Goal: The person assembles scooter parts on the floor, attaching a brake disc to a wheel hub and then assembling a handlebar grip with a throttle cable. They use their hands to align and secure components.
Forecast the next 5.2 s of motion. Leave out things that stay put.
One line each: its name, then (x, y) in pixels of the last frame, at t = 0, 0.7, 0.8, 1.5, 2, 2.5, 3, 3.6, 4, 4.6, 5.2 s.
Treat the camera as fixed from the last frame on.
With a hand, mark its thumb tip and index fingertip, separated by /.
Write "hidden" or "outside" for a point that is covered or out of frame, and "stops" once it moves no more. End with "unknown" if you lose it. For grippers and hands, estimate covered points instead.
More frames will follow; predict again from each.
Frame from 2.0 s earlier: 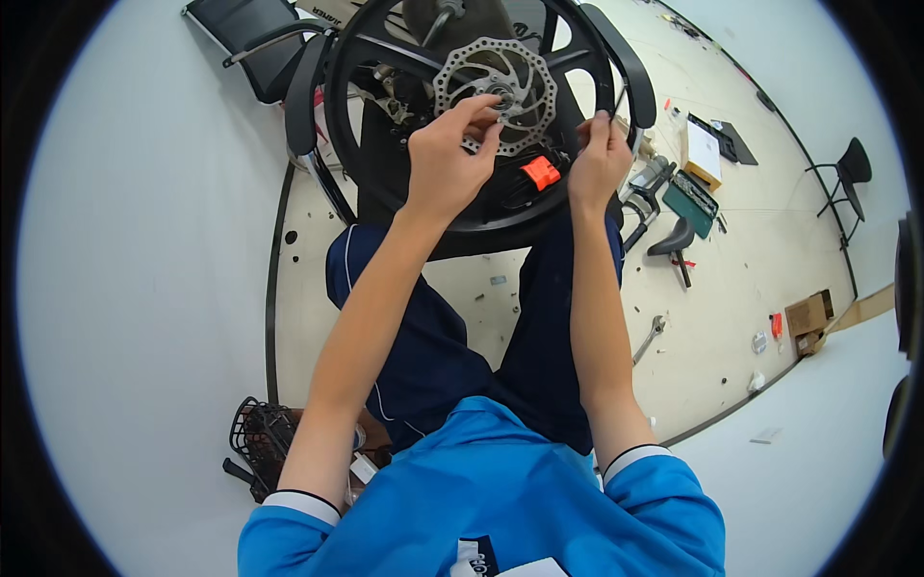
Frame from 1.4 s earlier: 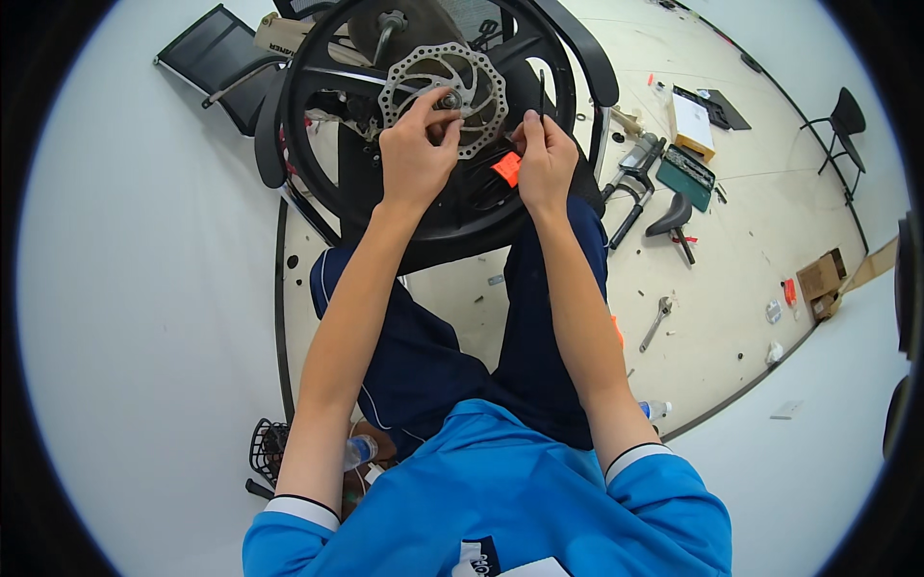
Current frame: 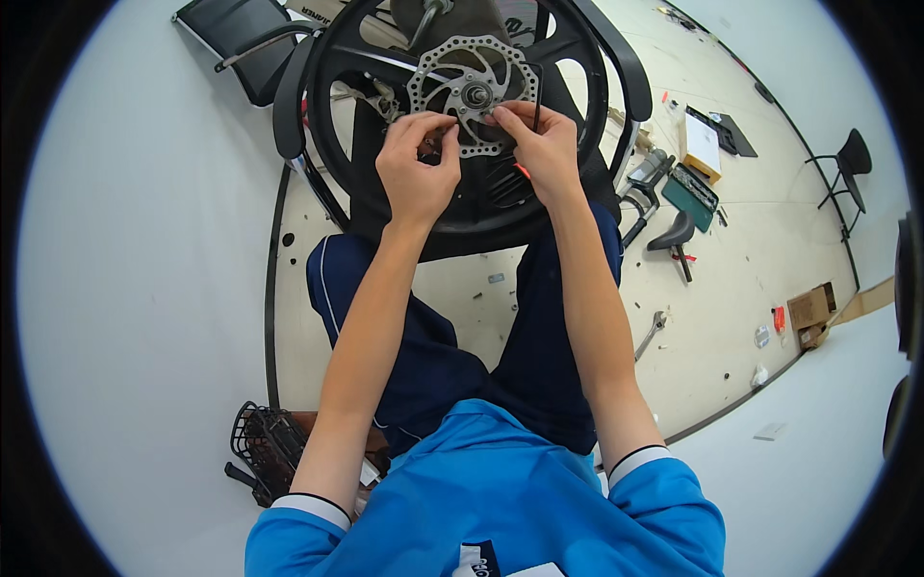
black L-shaped hex key: (537, 104) (537, 101) (534, 96) (527, 96) (583, 96) (545, 103) (535, 117) (535, 115) (537, 106) (521, 110) (527, 107)
left hand: (456, 133)/(453, 120) (487, 122)/(487, 110) (487, 118)/(483, 105) (486, 123)/(482, 109) (489, 120)/(492, 108) (488, 121)/(493, 106) (492, 120)/(490, 112) (491, 121)/(489, 112) (494, 121)/(494, 110) (487, 123)/(495, 112) (494, 117)/(498, 106)
right hand: (498, 114)/(495, 112) (500, 108)/(499, 107) (500, 105)/(499, 105) (496, 108)/(498, 107) (562, 89)/(539, 108) (516, 101)/(508, 107) (497, 113)/(494, 98) (500, 116)/(507, 106) (508, 109)/(503, 94) stops

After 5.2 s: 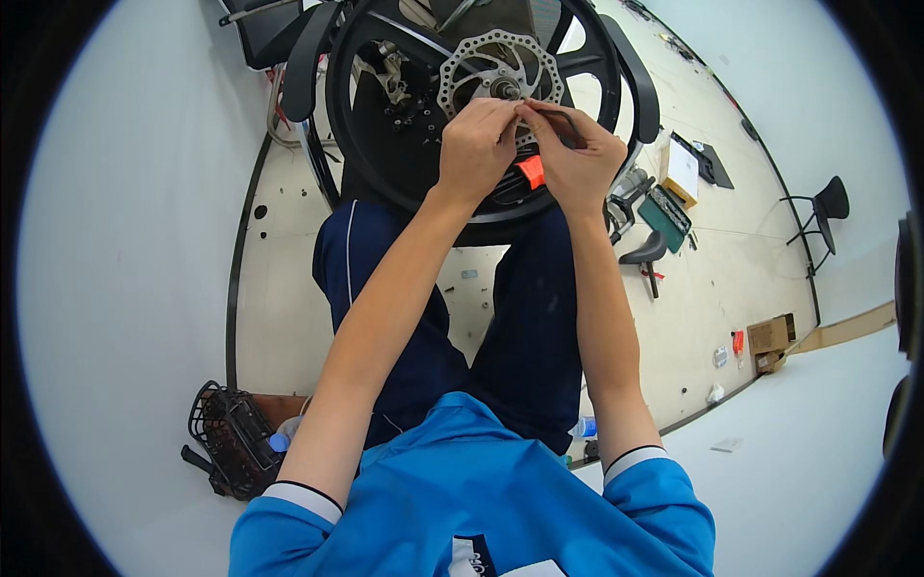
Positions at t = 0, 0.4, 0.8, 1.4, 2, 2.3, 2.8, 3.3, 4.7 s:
black L-shaped hex key: (552, 115) (556, 125) (548, 114) (563, 114) (551, 109) (550, 115) (560, 114) (523, 112) (534, 119)
left hand: (512, 118)/(520, 108) (510, 123)/(526, 112) (517, 121)/(523, 108) (520, 119)/(525, 110) (512, 119)/(519, 110) (514, 119)/(518, 109) (474, 108)/(476, 94) (506, 117)/(504, 107) (507, 121)/(501, 118)
right hand: (530, 110)/(533, 104) (529, 121)/(527, 100) (531, 113)/(543, 111) (535, 108)/(540, 96) (530, 110)/(539, 108) (533, 115)/(529, 97) (567, 120)/(557, 112) (537, 120)/(532, 108) (554, 123)/(567, 121)

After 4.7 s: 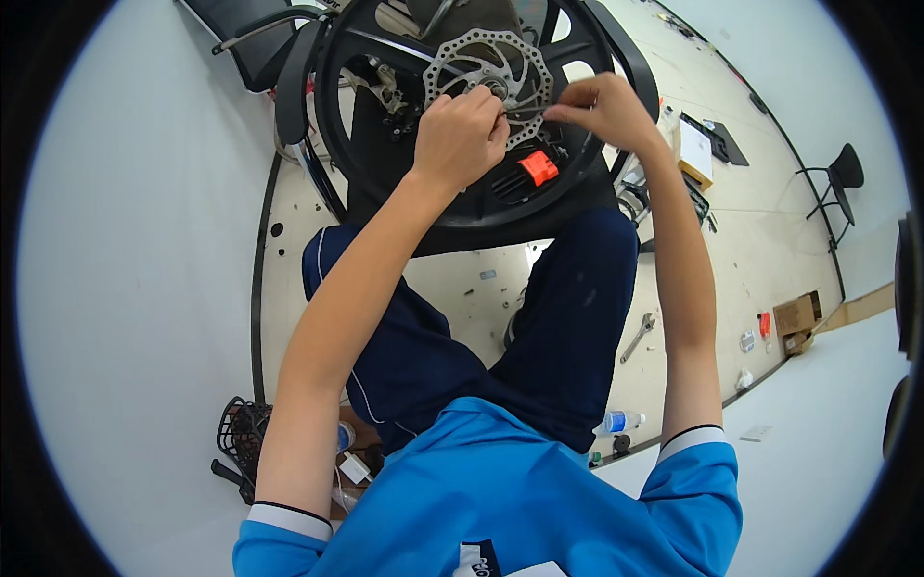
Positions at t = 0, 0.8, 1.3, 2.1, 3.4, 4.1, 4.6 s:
black L-shaped hex key: (528, 111) (527, 123) (518, 129) (511, 127) (587, 112) (571, 132) (567, 133)
small dark rotor bolt: hidden hidden hidden hidden (501, 132) (507, 85) (505, 84)
left hand: (501, 116)/(494, 115) (457, 92)/(436, 62) (452, 82)/(446, 88) (425, 157)/(422, 147) (496, 138)/(500, 127) (500, 93)/(505, 83) (500, 92)/(505, 83)
right hand: (550, 114)/(564, 110) (542, 132)/(556, 148) (525, 144)/(534, 172) (518, 137)/(534, 180) (588, 122)/(574, 152) (577, 134)/(571, 169) unknown

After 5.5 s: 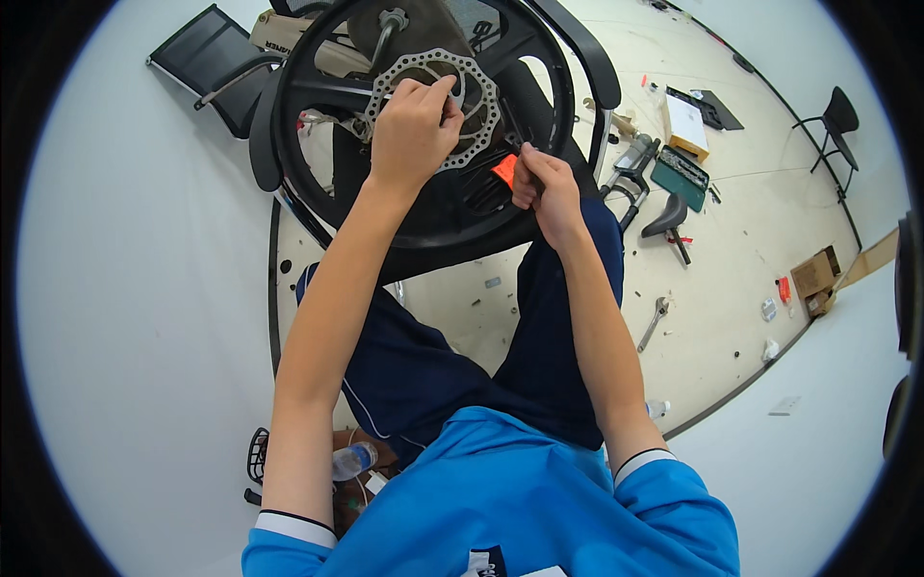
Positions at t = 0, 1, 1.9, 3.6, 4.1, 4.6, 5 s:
black L-shaped hex key: (517, 136) (518, 78) (477, 84) (501, 76) (487, 72) (481, 72) (476, 72)
right hand: (525, 143)/(532, 180) (485, 79)/(478, 82) (474, 91)/(462, 72) (465, 83)/(472, 77) (468, 78)/(475, 68) (473, 78)/(474, 68) (470, 79)/(465, 63)

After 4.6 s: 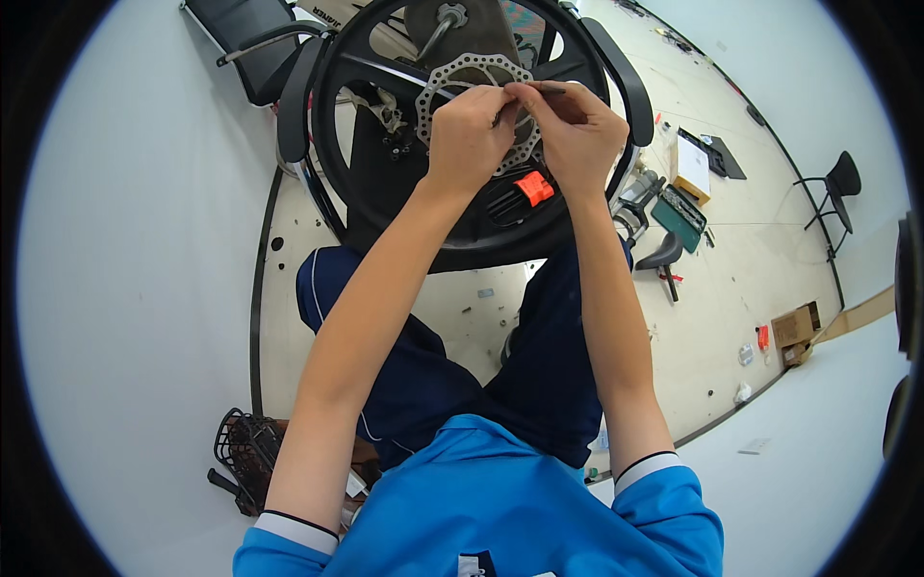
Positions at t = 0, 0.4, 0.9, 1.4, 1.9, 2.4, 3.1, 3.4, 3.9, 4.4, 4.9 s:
black L-shaped hex key: (537, 91) (532, 90) (548, 71) (519, 100) (524, 88) (525, 87) (532, 94) (526, 79) (535, 116) (532, 122) (509, 130)
left hand: (512, 106)/(517, 93) (510, 101)/(513, 89) (479, 82)/(481, 77) (501, 103)/(507, 93) (501, 105)/(496, 97) (498, 100)/(496, 91) (504, 105)/(497, 98) (503, 103)/(493, 97) (503, 112)/(497, 103) (483, 73)/(478, 57) (471, 77)/(475, 53)
right hand: (530, 95)/(531, 86) (528, 95)/(526, 80) (550, 85)/(551, 71) (534, 108)/(530, 94) (533, 99)/(526, 84) (532, 96)/(526, 82) (536, 105)/(532, 92) (535, 91)/(531, 73) (550, 129)/(562, 129) (551, 144)/(553, 142) (513, 160)/(514, 175)

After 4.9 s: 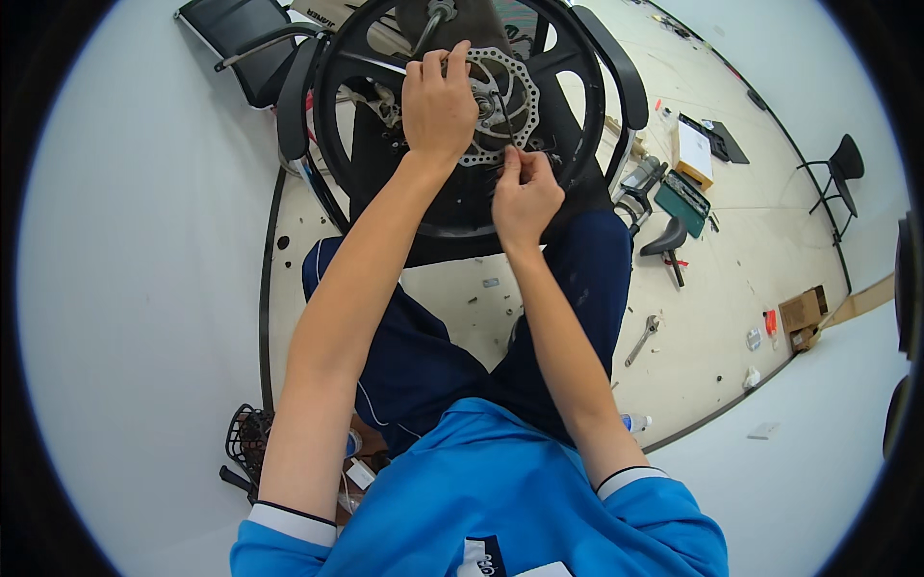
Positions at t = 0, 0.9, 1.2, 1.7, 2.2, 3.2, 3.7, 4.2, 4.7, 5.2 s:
black L-shaped hex key: (505, 118) (505, 124) (502, 123) (541, 132) (558, 137) (545, 138) (575, 114) (572, 109) (558, 101) (532, 112)
small dark rotor bolt: hidden hidden hidden hidden (471, 192) (491, 137) (500, 111) stops
left hand: (465, 69)/(468, 45) (442, 163)/(432, 158) (438, 161)/(429, 156) (433, 186)/(434, 180) (463, 196)/(464, 188) (496, 111)/(497, 106) (493, 113)/(497, 107) (495, 119)/(499, 112) (495, 116)/(507, 85) (496, 116)/(509, 88)
right hand: (510, 147)/(512, 162) (504, 152)/(501, 161) (503, 152)/(500, 159) (538, 149)/(528, 152) (556, 148)/(543, 146) (542, 153)/(534, 152) (560, 129)/(549, 127) (554, 122)/(545, 124) (537, 105)/(534, 106) (520, 117)/(520, 106)

